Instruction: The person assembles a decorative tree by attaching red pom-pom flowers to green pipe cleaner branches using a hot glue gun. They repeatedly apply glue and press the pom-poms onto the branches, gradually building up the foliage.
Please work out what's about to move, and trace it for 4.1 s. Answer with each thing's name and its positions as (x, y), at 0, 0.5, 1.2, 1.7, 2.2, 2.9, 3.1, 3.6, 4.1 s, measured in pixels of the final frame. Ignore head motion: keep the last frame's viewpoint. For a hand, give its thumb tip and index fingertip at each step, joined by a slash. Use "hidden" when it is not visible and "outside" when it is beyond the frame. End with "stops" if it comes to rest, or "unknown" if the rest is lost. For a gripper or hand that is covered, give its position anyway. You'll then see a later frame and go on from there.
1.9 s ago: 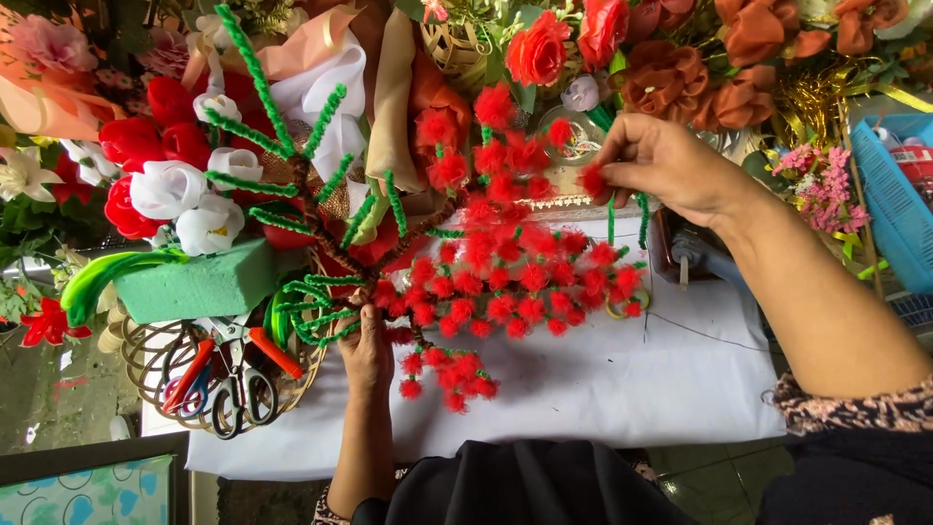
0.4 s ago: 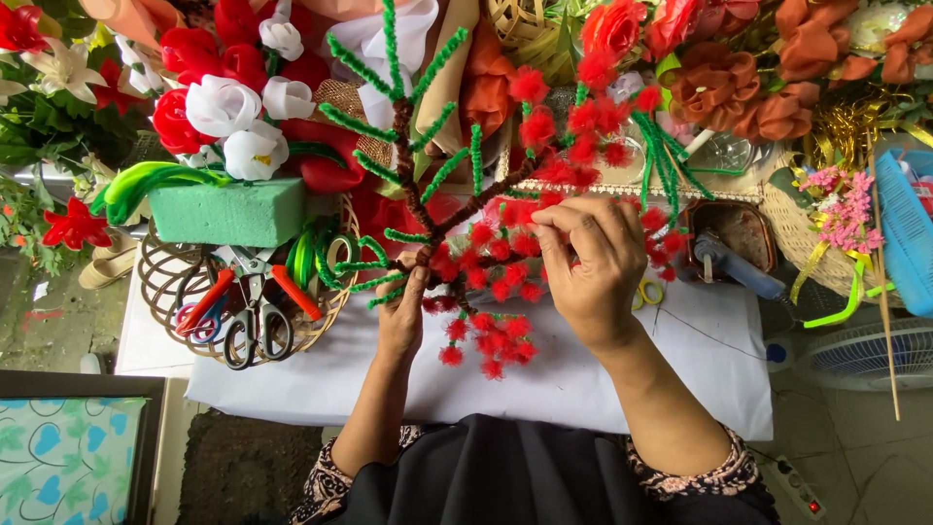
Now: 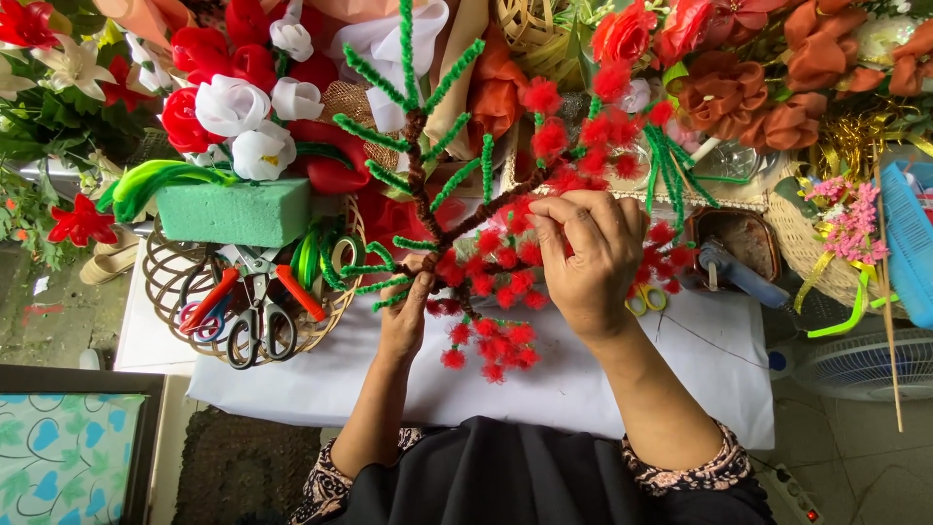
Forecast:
pipe cleaner tree with red pom-poms: (469, 222) (469, 226) (472, 222) (475, 213) (480, 213) (486, 221) (489, 221) (504, 218) (514, 223)
blue hot glue gun: (736, 273) (736, 273) (736, 273) (736, 273) (736, 273) (730, 271) (730, 271) (792, 277) (758, 352)
left hand: (427, 269)/(439, 274) (427, 277)/(443, 278) (427, 268)/(442, 271) (430, 261)/(425, 288) (433, 256)/(439, 251) (436, 263)/(435, 270) (435, 264)/(439, 262) (451, 266)/(456, 263) (459, 276)/(467, 272)
right hand: (534, 206)/(538, 205) (531, 202)/(535, 200) (545, 207)/(552, 189) (757, 267)/(757, 277) (765, 308)/(780, 261) (756, 301)/(753, 259) (758, 298)/(754, 260) (782, 304)/(814, 295) (731, 343)/(771, 337)

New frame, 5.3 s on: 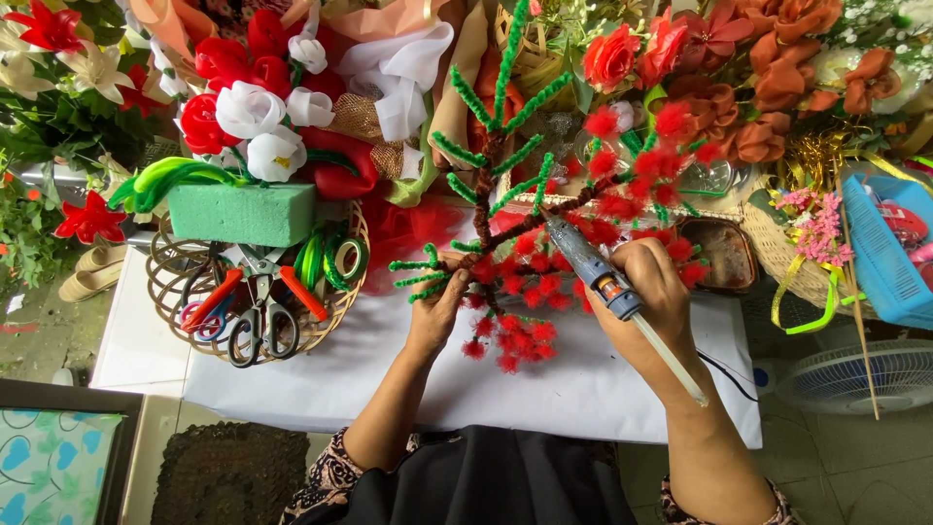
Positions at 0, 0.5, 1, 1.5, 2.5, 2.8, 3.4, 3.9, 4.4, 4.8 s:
pipe cleaner tree with red pom-poms: (522, 226) (521, 227) (521, 228) (521, 226) (477, 210) (471, 213) (455, 231) (464, 230) (458, 233) (454, 240)
blue hot glue gun: (592, 267) (593, 262) (599, 265) (596, 262) (777, 270) (737, 269) (721, 263) (716, 272) stops
red pom-pom: hidden hidden hidden hidden hidden hidden (590, 160) (590, 160) (612, 168) (634, 176)
left hand: (468, 269)/(474, 270) (468, 268)/(475, 268) (470, 265)/(475, 262) (470, 264)/(476, 264) (428, 257)/(437, 252) (422, 260)/(429, 252) (407, 268)/(406, 271) (427, 244)/(434, 242) (421, 245)/(427, 238) (416, 261)/(421, 253)
right hand: (595, 271)/(610, 276) (590, 267)/(616, 274) (585, 268)/(617, 273) (586, 269)/(617, 271) (745, 278)/(766, 304) (723, 281)/(750, 279) (730, 280)/(735, 256) (634, 183)/(636, 185) (575, 164)/(580, 164) (588, 160)/(593, 163)

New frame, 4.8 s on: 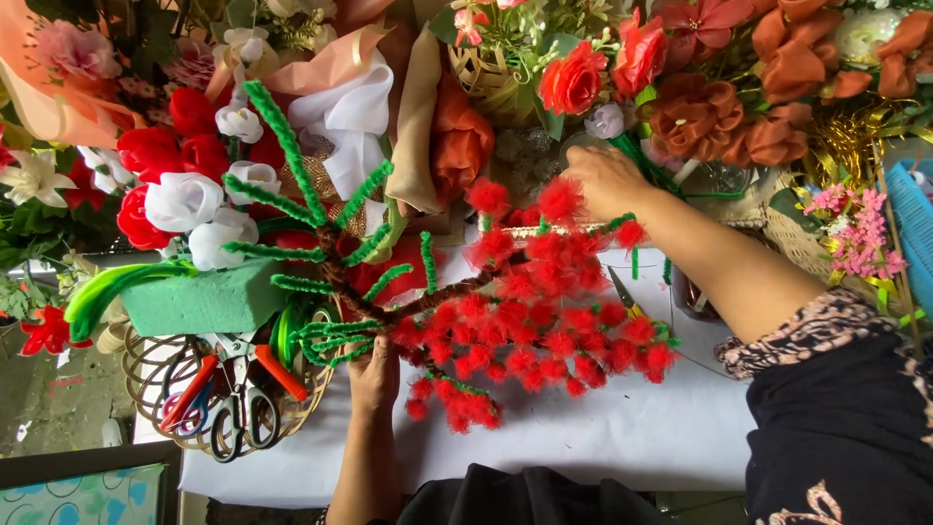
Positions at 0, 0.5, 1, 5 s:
pipe cleaner tree with red pom-poms: (426, 300) (436, 284) (436, 254) (444, 249)
red pom-pom: (613, 217) (652, 244) (642, 404) hidden
left hand: (385, 330)/(390, 321) (388, 328)/(393, 354) (389, 331)/(396, 336) (402, 312)/(410, 320)
right hand: (567, 187)/(575, 189) (662, 235)/(656, 229) (655, 400)/(650, 394) unknown

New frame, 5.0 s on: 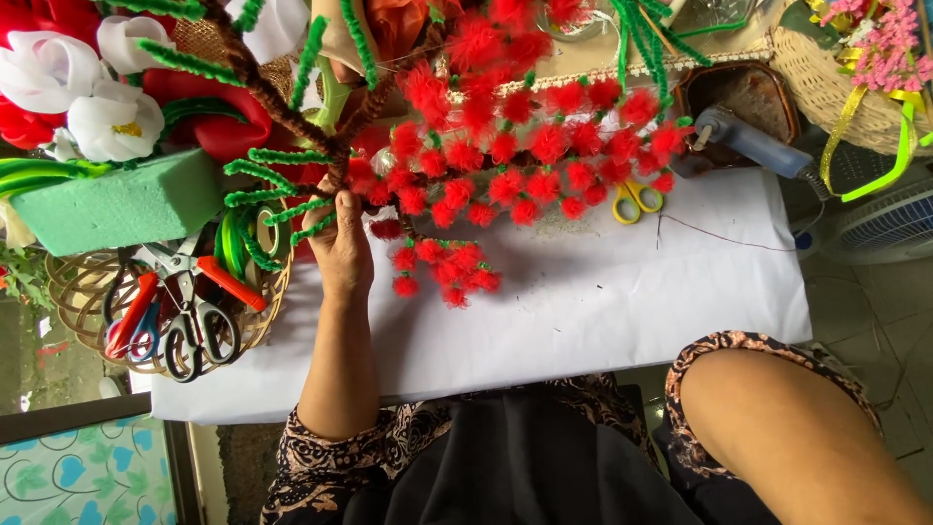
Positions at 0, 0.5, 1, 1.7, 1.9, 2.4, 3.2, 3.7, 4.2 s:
red pom-pom: hidden hidden hidden (704, 179) (700, 155) (580, 167) outside outside (569, 67)
left hand: (348, 197)/(360, 207) (353, 198)/(365, 210) (343, 199)/(358, 208) (339, 205)/(352, 208) (339, 205)/(349, 205) (341, 201)/(351, 206) (337, 195)/(347, 227) (330, 194)/(342, 224) (326, 191)/(332, 234)

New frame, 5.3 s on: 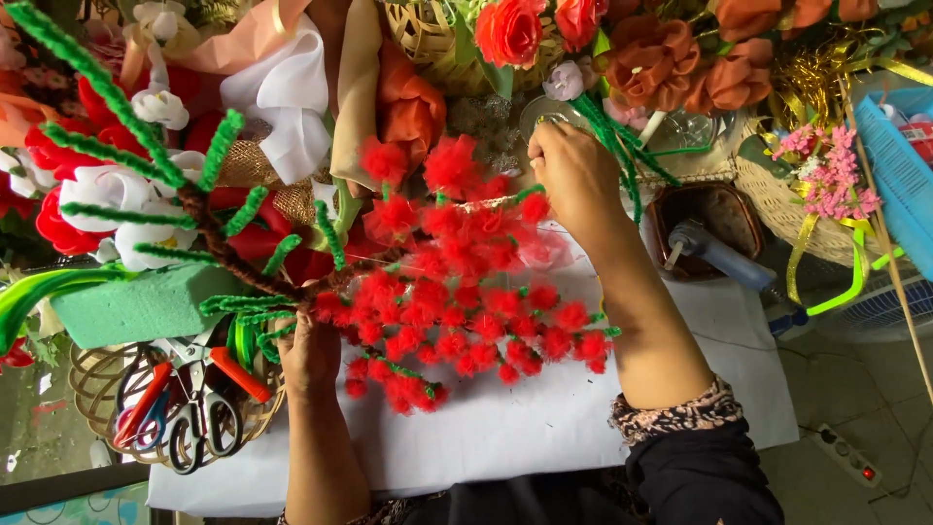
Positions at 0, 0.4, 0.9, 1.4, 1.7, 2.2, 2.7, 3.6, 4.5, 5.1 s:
pipe cleaner tree with red pom-poms: (357, 270) (339, 272) (342, 272) (350, 271) (351, 269) (349, 268) (348, 267) (350, 273) (352, 283) (353, 267)
small bunch of red pom-poms: hidden (471, 181) (471, 181) (485, 174) (493, 170) (506, 163) (531, 246) hidden hidden hidden
left hand: (303, 297)/(304, 312) (298, 287)/(305, 298) (297, 296)/(303, 306) (298, 295)/(301, 306) (299, 305)/(299, 314) (299, 303)/(300, 315) (299, 295)/(304, 304) (297, 305)/(297, 314) (305, 317)/(294, 308) (309, 316)/(299, 313)
right hand: (537, 165)/(539, 161) (485, 175)/(486, 172) (485, 193)/(484, 173) (513, 179)/(506, 163) (490, 192)/(494, 185) (508, 183)/(508, 174) (544, 278)/(532, 281) (534, 205)/(547, 213) (465, 162)/(472, 156) (481, 151)/(483, 156)

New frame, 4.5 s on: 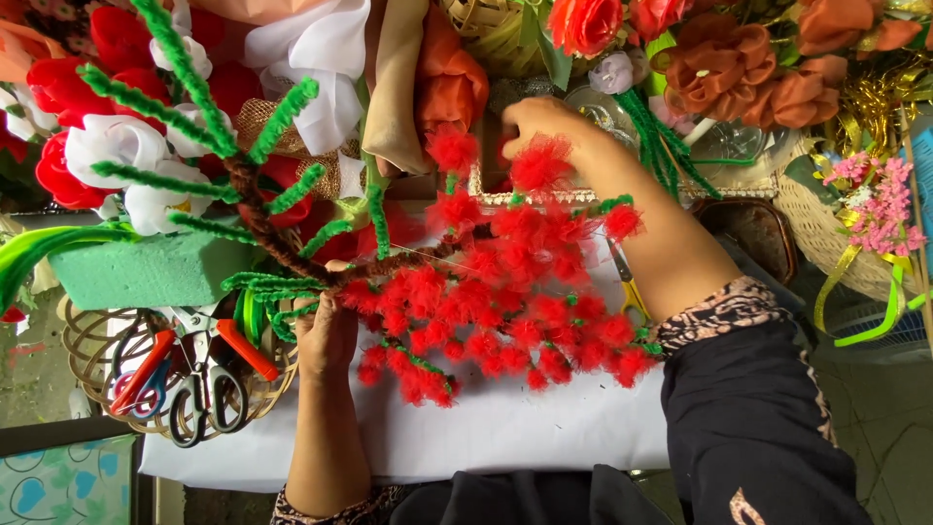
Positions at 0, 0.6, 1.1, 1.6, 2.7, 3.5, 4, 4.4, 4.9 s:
pipe cleaner tree with red pom-poms: (382, 265) (380, 246) (384, 205) (403, 187) (407, 188) (398, 192) (402, 194) (408, 186) (406, 184)
red pom-pom: hidden hidden (738, 254) (595, 308) (605, 371) (541, 255) (553, 378) stops
left hand: (329, 297)/(321, 288) (329, 294)/(321, 291) (334, 280)/(343, 287) (353, 264)/(364, 270) (357, 265)/(368, 264) (347, 270)/(344, 306) (353, 264)/(355, 297) (358, 257)/(377, 274) (355, 257)/(374, 270)
right hand: (507, 146)/(514, 140) (531, 137)/(533, 143) (745, 274)/(747, 280) (610, 318)/(610, 309) (609, 389)/(606, 379) (527, 292)/(534, 294) (550, 394)/(545, 390) (586, 377)/(579, 372) (576, 303)/(595, 299)

